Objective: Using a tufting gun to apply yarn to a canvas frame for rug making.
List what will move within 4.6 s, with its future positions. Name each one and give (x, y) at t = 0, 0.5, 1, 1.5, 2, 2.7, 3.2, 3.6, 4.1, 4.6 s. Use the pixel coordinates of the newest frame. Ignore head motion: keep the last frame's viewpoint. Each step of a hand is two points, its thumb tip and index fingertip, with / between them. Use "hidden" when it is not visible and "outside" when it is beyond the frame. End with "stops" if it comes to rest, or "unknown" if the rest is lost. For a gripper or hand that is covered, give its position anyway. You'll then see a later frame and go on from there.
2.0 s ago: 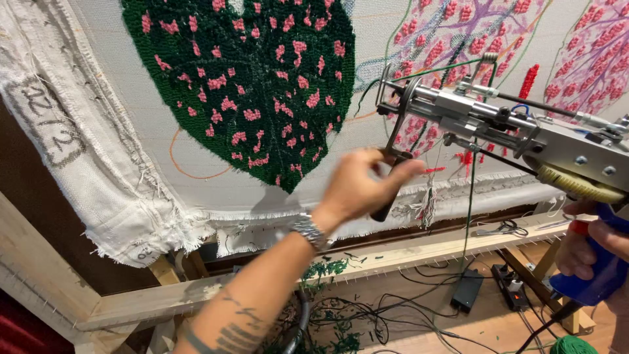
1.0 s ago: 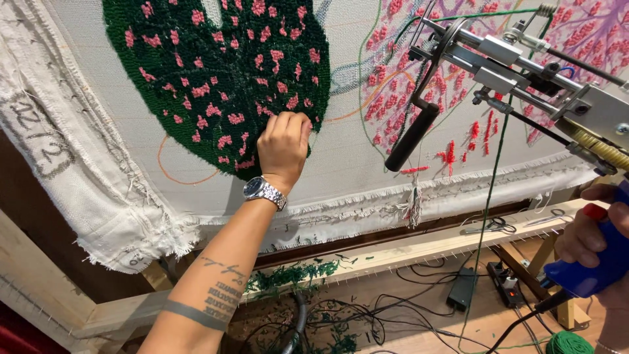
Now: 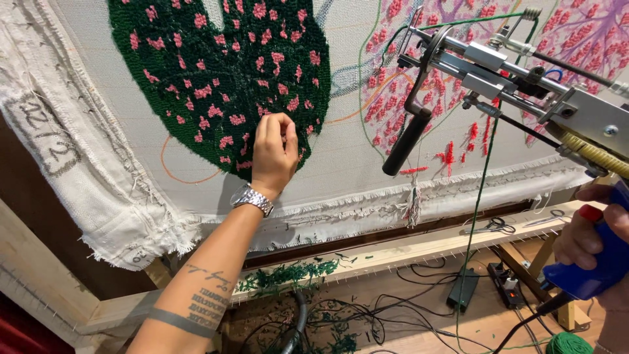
blue and silver tufting gun: (570, 113) (568, 112) (563, 113) (548, 120) (539, 127) (512, 177) (496, 195) (502, 200) (502, 204) (492, 205)
green yarn strand: (484, 182) (483, 183) (479, 182) (469, 188) (463, 191) (418, 220) (390, 243) (389, 248) (381, 253) (373, 255)
left hand: (293, 125)/(290, 125) (298, 125)/(296, 125) (305, 132)/(299, 124) (312, 138)/(306, 130) (307, 131)/(304, 131) (385, 199)/(378, 197) (394, 218)/(404, 224) (398, 237)/(397, 241) (385, 249)/(382, 251) (375, 249)/(369, 252)
right hand: (607, 212)/(583, 209) (609, 210)/(583, 207) (607, 211)/(578, 207) (599, 210)/(571, 206) (597, 214)/(564, 207) (552, 228)/(525, 219) (543, 243)/(528, 225) (552, 250)/(532, 244) (558, 258)/(527, 245) (546, 255)/(520, 236)

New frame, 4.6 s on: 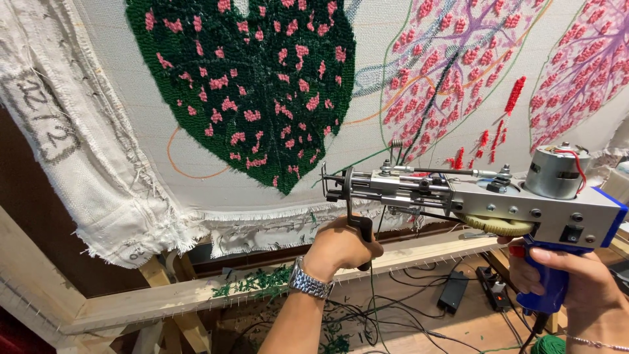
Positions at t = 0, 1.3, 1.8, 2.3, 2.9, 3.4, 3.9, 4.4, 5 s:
blue and silver tufting gun: (493, 205) (466, 183) (438, 193) (426, 195) (427, 193) (454, 178) (523, 170) (564, 159) (555, 166)
green yarn strand: (372, 251) (390, 233) (370, 227) (365, 221) (388, 219) (392, 198) (446, 214) (472, 208) (455, 209)
left hand: (375, 244)/(368, 247) (356, 185)/(365, 191) (341, 178)/(343, 197) (329, 168)/(327, 179) (328, 165)/(326, 175) (345, 167)/(343, 182) (406, 190)/(426, 176) (345, 139)/(335, 121) (322, 130)/(321, 128)
right hand: (542, 255)/(515, 235) (485, 237)/(489, 242) (430, 235)/(437, 232) (406, 236)/(411, 233) (411, 230)/(416, 230) (454, 233)/(450, 220) (548, 240)/(535, 225) (595, 233)/(585, 252) (588, 234)/(565, 222)

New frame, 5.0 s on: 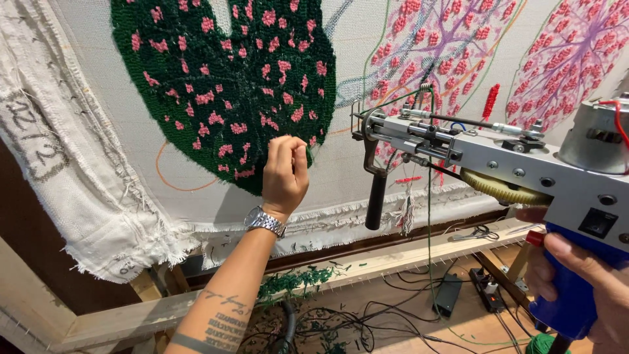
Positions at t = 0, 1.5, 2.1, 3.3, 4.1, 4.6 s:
blue and silver tufting gun: (516, 172) (493, 181) (479, 203) (483, 201) (444, 152) (336, 109)
green yarn strand: (429, 216) (410, 230) (400, 242) (402, 243) (372, 249) (396, 228)
left hand: (300, 145)/(299, 143) (325, 196)/(341, 203) (385, 222)/(390, 207) (388, 232)/(393, 209) (347, 192)/(365, 201) (276, 177)/(293, 182)
right hand: (547, 235)/(530, 224) (539, 239)/(511, 230) (519, 253)/(511, 244) (536, 256)/(512, 244) (387, 314)/(391, 316) (574, 232)/(580, 235)

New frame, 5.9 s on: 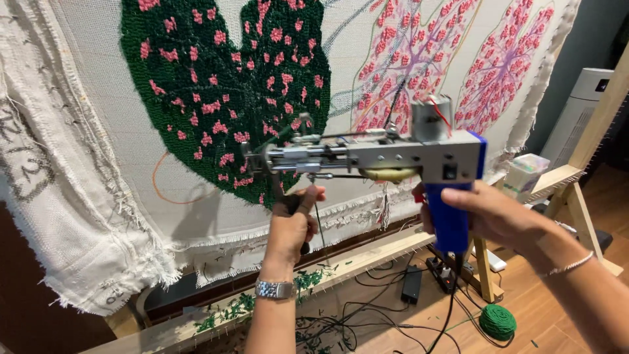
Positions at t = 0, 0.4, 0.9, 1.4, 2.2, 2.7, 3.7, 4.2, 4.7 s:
blue and silver tufting gun: (398, 157) (435, 215) (416, 212) (409, 207) (389, 208) (386, 206) (391, 198) (432, 206) (445, 204)
green yarn strand: (320, 226) (337, 254) (349, 248) (341, 247) (329, 241) (328, 226) (334, 215) (358, 233) (359, 238)
left hand: (312, 191)/(321, 193) (352, 219)/(340, 233) (334, 211)/(320, 238) (327, 209)/(320, 229) (301, 201)/(293, 210) (300, 196)/(293, 206) (301, 189)/(295, 198) (353, 214)/(361, 206) (363, 229)/(364, 232)
right hand: (444, 201)/(420, 195) (448, 260)/(450, 252) (423, 258)/(424, 247) (415, 254)/(415, 243) (387, 249)/(385, 243) (386, 246)/(385, 239) (393, 239)/(390, 231) (448, 261)/(442, 241) (462, 259)/(453, 244)

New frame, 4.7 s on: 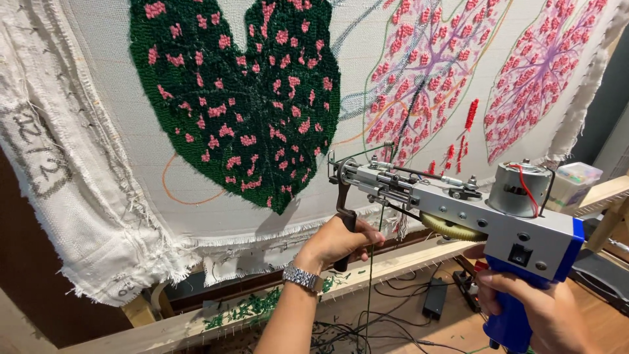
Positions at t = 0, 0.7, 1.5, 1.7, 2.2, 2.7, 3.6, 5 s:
blue and silver tufting gun: (472, 216) (448, 213) (431, 212) (423, 211) (410, 207) (407, 205) (411, 193) (459, 212)
green yarn strand: (374, 246) (364, 247) (354, 245) (350, 246) (346, 242) (348, 242) (345, 225) (375, 246)
left hand: (378, 236)/(380, 240) (378, 232)/(371, 229) (365, 217)/(360, 219) (360, 212)/(354, 215) (352, 205)/(348, 207) (348, 201)/(346, 200) (351, 193)/(345, 191) (374, 229)/(375, 228)
right hand: (488, 279)/(480, 260) (465, 273)/(458, 258) (438, 264)/(430, 246) (427, 259)/(423, 246) (412, 256)/(407, 247) (409, 250)/(404, 243) (417, 241)/(413, 234) (484, 274)/(470, 259)

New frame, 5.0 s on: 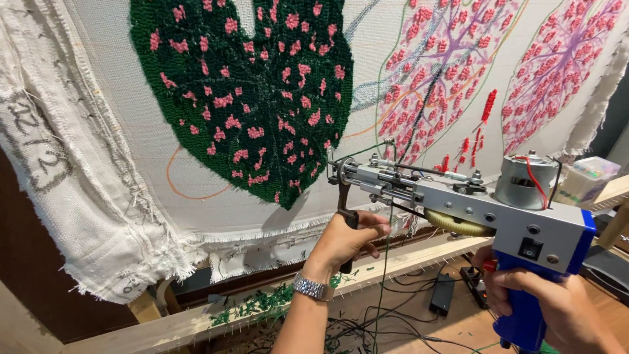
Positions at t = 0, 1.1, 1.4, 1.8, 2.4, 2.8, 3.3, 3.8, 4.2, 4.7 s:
blue and silver tufting gun: (477, 211) (473, 211) (462, 208) (452, 208) (436, 212) (423, 215) (430, 212) (434, 209) (441, 205) (493, 210)
green yarn strand: (386, 246) (380, 248) (373, 248) (368, 245) (367, 240) (365, 239) (383, 235) (364, 227) (379, 228) (407, 229)
left hand: (385, 229)/(386, 227) (381, 225)/(387, 229) (385, 219)/(381, 229) (377, 211)/(373, 220) (355, 199)/(353, 213) (346, 200)/(339, 214) (348, 192)/(341, 212) (349, 186)/(343, 205) (351, 186)/(348, 203) (409, 210)/(418, 212)
right hand: (502, 278)/(487, 260) (499, 275)/(483, 258) (485, 271)/(472, 255) (470, 270)/(458, 251) (440, 275)/(433, 256) (423, 274)/(419, 261) (431, 270)/(425, 256) (435, 269)/(432, 252) (443, 268)/(437, 251) (528, 276)/(512, 244)

